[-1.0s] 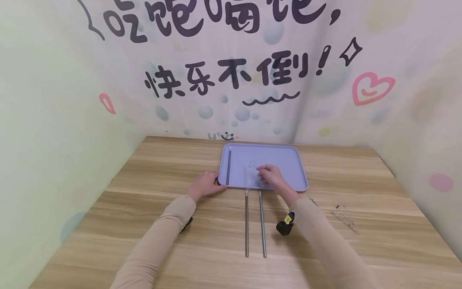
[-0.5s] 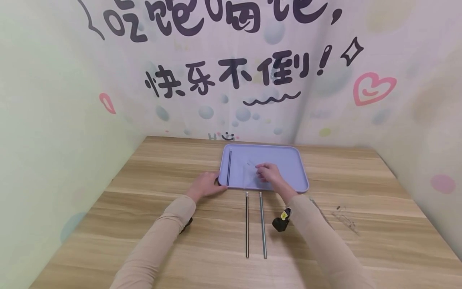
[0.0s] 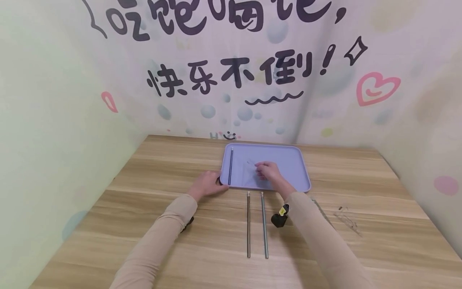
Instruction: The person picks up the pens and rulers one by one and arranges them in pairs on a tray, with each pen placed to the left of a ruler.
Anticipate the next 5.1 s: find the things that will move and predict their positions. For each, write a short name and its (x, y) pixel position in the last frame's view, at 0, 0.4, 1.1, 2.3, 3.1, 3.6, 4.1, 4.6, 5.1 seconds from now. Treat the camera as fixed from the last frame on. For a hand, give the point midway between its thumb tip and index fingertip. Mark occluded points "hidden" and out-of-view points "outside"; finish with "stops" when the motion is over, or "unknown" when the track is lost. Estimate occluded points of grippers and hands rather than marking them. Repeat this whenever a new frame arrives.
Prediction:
right hand: (256, 167) (254, 164) (249, 162) (247, 163) (248, 161) (247, 161) (248, 163) (251, 161) (245, 159)

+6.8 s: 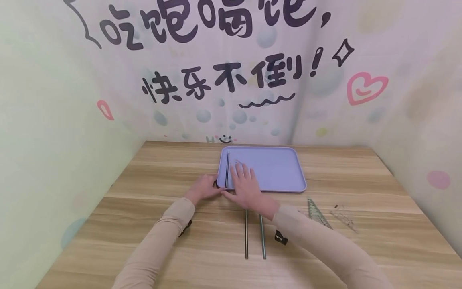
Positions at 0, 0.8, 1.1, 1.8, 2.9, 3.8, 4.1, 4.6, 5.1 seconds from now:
right hand: (226, 179) (226, 191) (228, 198) (231, 212) (243, 225) (246, 236) stops

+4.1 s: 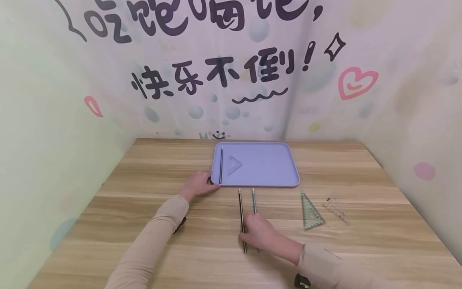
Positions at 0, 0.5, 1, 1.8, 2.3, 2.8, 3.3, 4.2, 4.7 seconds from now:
black striped pencil: (242, 221) (243, 219) (243, 220) (240, 219) (238, 220) (240, 218) (247, 213) (254, 199) (255, 191)
right hand: (243, 231) (242, 229) (243, 228) (241, 228) (240, 227) (242, 225) (246, 223) (252, 208) (252, 202)

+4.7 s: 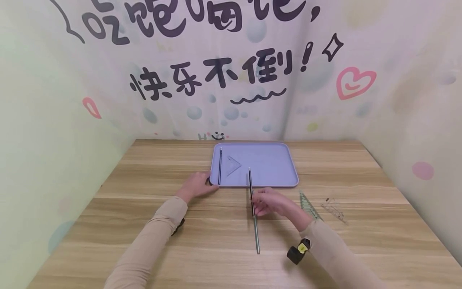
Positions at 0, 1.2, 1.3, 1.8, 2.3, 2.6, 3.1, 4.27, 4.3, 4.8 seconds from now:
black striped pencil: (251, 193) (252, 183) (252, 182) (251, 178) (250, 175) (249, 175) (251, 171) (249, 167) stops
right hand: (251, 202) (251, 191) (250, 190) (248, 185) (248, 183) (248, 182) (250, 178) (247, 176) stops

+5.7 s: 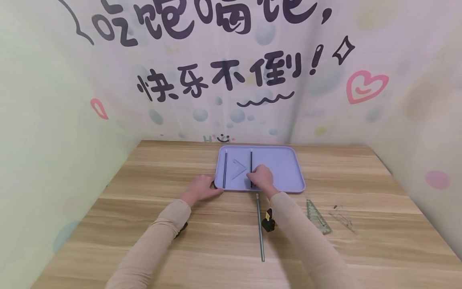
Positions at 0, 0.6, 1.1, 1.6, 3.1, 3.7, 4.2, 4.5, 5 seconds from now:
right hand: (251, 178) (251, 179) (251, 179) (250, 179) (251, 171) (248, 179) (248, 187) (250, 191) (263, 196)

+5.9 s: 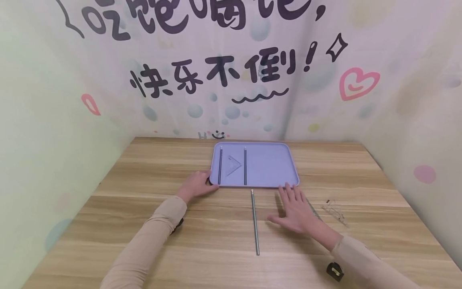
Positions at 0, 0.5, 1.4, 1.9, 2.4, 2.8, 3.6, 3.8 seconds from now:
green triangle ruler: (314, 211) (314, 211) (314, 211) (309, 213) (309, 214) (308, 216) (311, 221) (312, 223)
right hand: (274, 200) (286, 202) (303, 209) (306, 217) (307, 216) (307, 215) (312, 218) (311, 217)

